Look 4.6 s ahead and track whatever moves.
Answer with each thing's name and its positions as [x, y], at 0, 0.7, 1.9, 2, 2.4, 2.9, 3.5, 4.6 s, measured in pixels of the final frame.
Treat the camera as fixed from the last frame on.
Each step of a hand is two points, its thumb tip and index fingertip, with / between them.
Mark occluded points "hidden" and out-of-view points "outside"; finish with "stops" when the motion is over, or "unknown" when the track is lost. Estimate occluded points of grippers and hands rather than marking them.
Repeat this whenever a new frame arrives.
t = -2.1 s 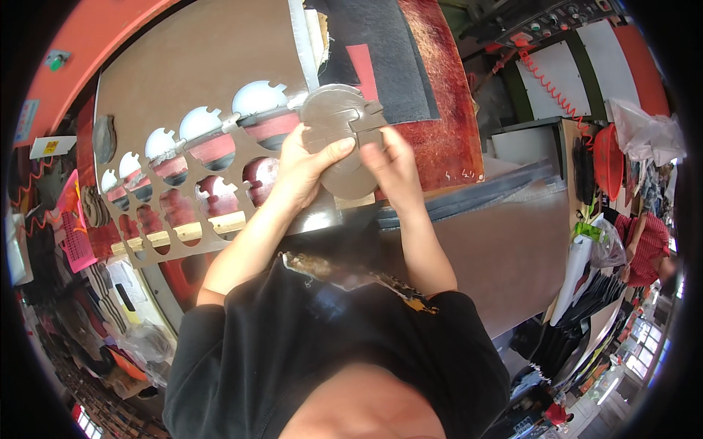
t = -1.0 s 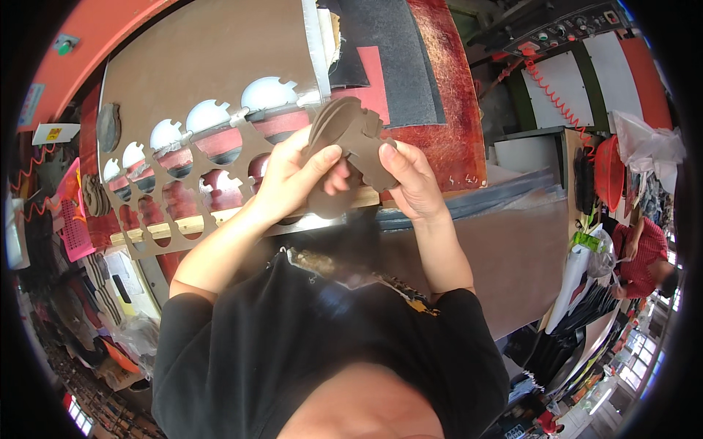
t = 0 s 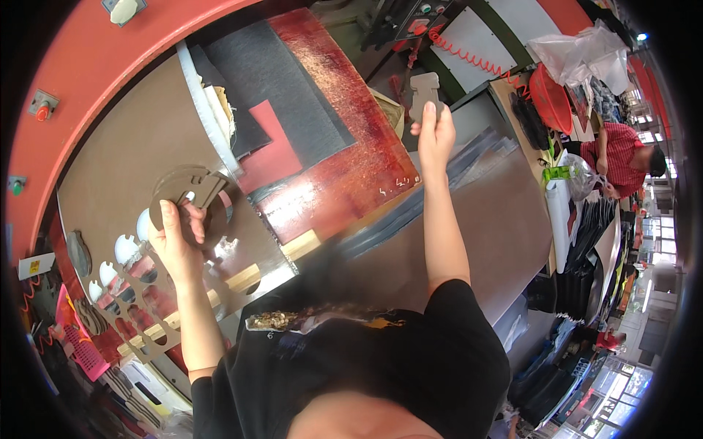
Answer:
small stack of brown C-shaped cutouts: [185, 198] [200, 214] [89, 315] [86, 322] [86, 339] [95, 341] stops
oval metal cutting die: [79, 254] [79, 254] [79, 254] [79, 254] [79, 254] [79, 254] [85, 242] [77, 282]
left hand: [162, 198]/[182, 192] [215, 199]/[226, 201] [90, 298]/[100, 287] [93, 309]/[96, 291] [101, 328]/[94, 313] [97, 324]/[100, 320] [94, 327]/[88, 328] [78, 290]/[72, 287]
right hand: [421, 106]/[418, 108] [242, 202]/[237, 193] [102, 300]/[91, 280] [101, 311]/[88, 293] [102, 324]/[86, 311] [92, 277]/[87, 264] [101, 262]/[82, 231] [93, 267]/[79, 251]

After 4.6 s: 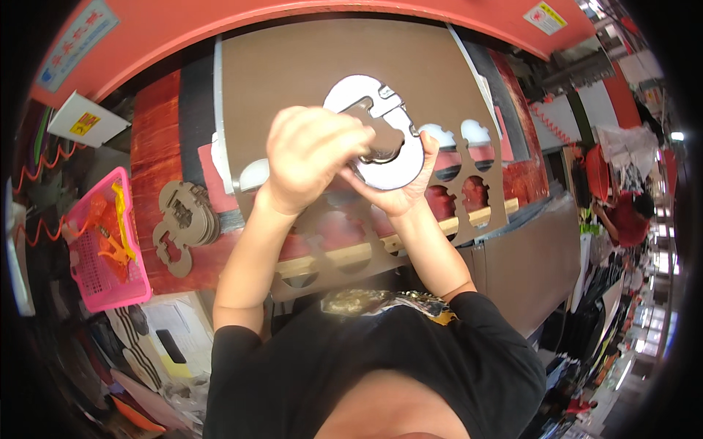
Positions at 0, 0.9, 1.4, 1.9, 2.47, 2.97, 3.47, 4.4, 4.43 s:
oval metal cutting die: [373, 132] [554, 193] [567, 217] [568, 210] [572, 210] [571, 209] [567, 210] stops
single brown notched scrap: [373, 131] [520, 134] [558, 135] hidden hidden hidden hidden hidden hidden
left hand: [356, 143]/[360, 129] [516, 126]/[513, 116] [555, 134]/[557, 127] [562, 201]/[568, 200] [554, 210]/[562, 211] [563, 200]/[568, 198] [555, 201]/[563, 200] [549, 204]/[561, 205] [549, 205]/[560, 206]
right hand: [434, 132]/[363, 103] [566, 205]/[533, 165] [574, 236]/[557, 200] [573, 229]/[561, 199] [573, 228]/[567, 202] [573, 224]/[565, 198] [571, 224]/[560, 199] [566, 226]/[558, 202] [566, 226]/[559, 202]

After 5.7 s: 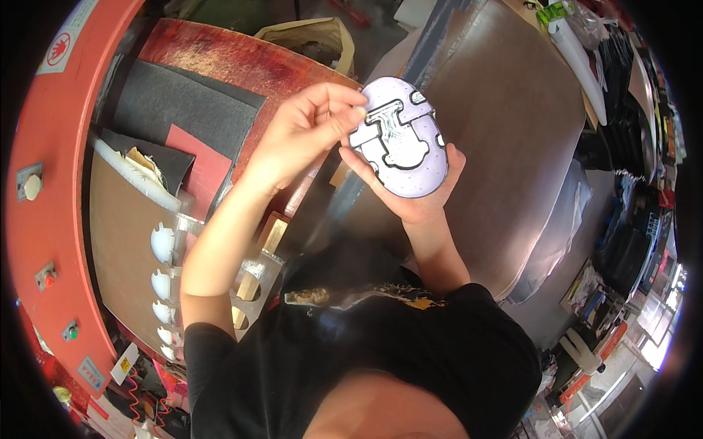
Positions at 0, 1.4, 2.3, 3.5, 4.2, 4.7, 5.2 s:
oval metal cutting die: [399, 137] [389, 130] [208, 294] [142, 342] [129, 336] [96, 327] hidden
large brown sheet with oval holes: [132, 250] [132, 250] [132, 250] [132, 250] [132, 250] [114, 241] [116, 245]
red sliding press table: [280, 82] [280, 82] [280, 82] [280, 82] [280, 82] [167, 232] [136, 253]
left hand: [354, 119]/[360, 107] [350, 109]/[348, 112] [168, 288]/[152, 283] [172, 343]/[165, 341] [162, 336]/[155, 334] [79, 322]/[71, 342] [143, 285]/[134, 285]
right hand: [463, 139]/[386, 100] [451, 145]/[383, 103] [300, 245]/[243, 164] [149, 330]/[130, 313] [151, 320]/[126, 312] [169, 294]/[155, 285] [142, 265]/[141, 253]

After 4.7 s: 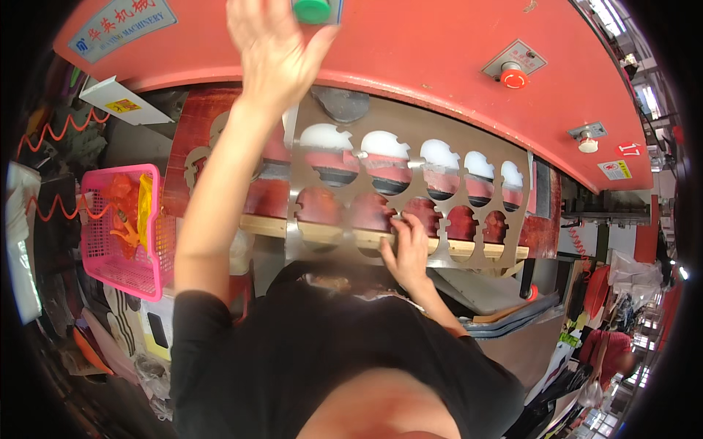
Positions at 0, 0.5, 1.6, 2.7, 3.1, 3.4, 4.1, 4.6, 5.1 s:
oval metal cutting die: [342, 101] hidden [313, 209] [387, 137] [383, 141] [380, 144] [373, 151] [439, 218] [437, 188]
large brown sheet with oval holes: [412, 130] [410, 137] [414, 191] [414, 191] [417, 142] [412, 136] [400, 228] stops
red sliding press table: [379, 176] [377, 150] [349, 287] [349, 287] [405, 160] [401, 157] [384, 249] stops
left hand: [327, 34]/outside [370, 186]/[361, 165] [332, 246]/[281, 195] [329, 121]/[304, 79] [383, 105]/[369, 72] [397, 195]/[387, 185] [380, 183]/[347, 144] [380, 248]/[378, 226] [382, 225]/[383, 205]
right hand: [385, 238]/[396, 218] [403, 188]/[412, 183] [312, 233]/[313, 179] [400, 169]/[421, 138] [404, 210]/[411, 195] [401, 200]/[407, 188] [363, 181]/[376, 132] [425, 237]/[438, 185] [442, 196]/[456, 159]

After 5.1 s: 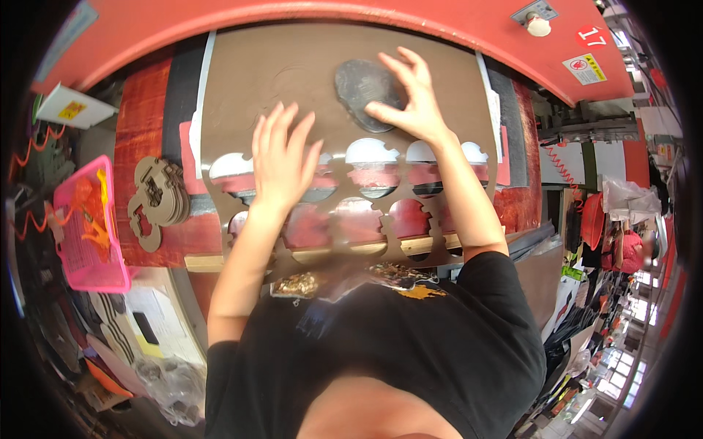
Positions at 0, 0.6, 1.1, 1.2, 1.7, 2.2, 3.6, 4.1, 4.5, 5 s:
oval metal cutting die: [368, 94] [372, 59] [375, 28] [375, 28] [370, 121] [417, 160] [445, 45] [445, 45] [445, 45] [425, 125]
large brown sheet with oval holes: [335, 126] [339, 67] [344, 56] [342, 62] [355, 156] [355, 156] [349, 82] [368, 72] [353, 54] [346, 134]
red sliding press table: [346, 192] [356, 97] [358, 104] [358, 117] [364, 220] [364, 220] [367, 141] [374, 91] [379, 109] [391, 235]
left hand: [317, 148]/[311, 124] [353, 135]/[342, 133] [353, 145]/[342, 146] [358, 165]/[345, 166] [346, 158]/[333, 122] [376, 181]/[368, 168] [372, 191]/[369, 179] [361, 130]/[352, 132] [362, 156]/[352, 159] [403, 172]/[404, 160]
right hand: [379, 105]/[385, 63] [416, 105]/[416, 110] [390, 146]/[396, 146] [393, 165]/[399, 164] [363, 152]/[364, 92] [425, 167]/[408, 112] [517, 41]/[502, 42] [418, 128]/[425, 124] [424, 154]/[428, 152] [409, 153]/[417, 101]

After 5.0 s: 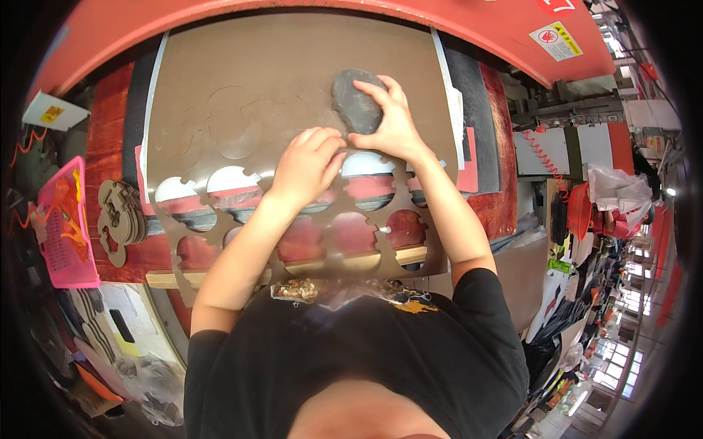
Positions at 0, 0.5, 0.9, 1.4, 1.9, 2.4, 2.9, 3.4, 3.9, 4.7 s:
oval metal cutting die: [359, 102] [442, 126] [415, 106] [398, 43] [398, 43] [398, 43] [432, 127] [339, 103] [208, 119] [156, 146]
large brown sheet with oval holes: [297, 121] [297, 121] [297, 121] [297, 52] [293, 50] [286, 68] [307, 154] [281, 163] [313, 158] [313, 158]
red sliding press table: [319, 209] [319, 209] [319, 209] [314, 87] [347, 71] [327, 129] [276, 268] stops
left hand: [343, 155]/[342, 142] [335, 196]/[354, 178] [330, 161]/[344, 144] [325, 149]/[324, 138] [312, 105]/[309, 99] [315, 187]/[321, 180] [331, 278]/[339, 269] [372, 331]/[368, 328] [367, 309]/[377, 306] [336, 276]/[345, 269]
right hand: [351, 136]/[358, 80] [429, 151]/[443, 106] [425, 111]/[438, 77] outside [355, 102]/[366, 98] [378, 129]/[387, 114] [434, 149]/[438, 110] [320, 141]/[322, 91] [194, 167]/[188, 121] [162, 182]/[157, 137]

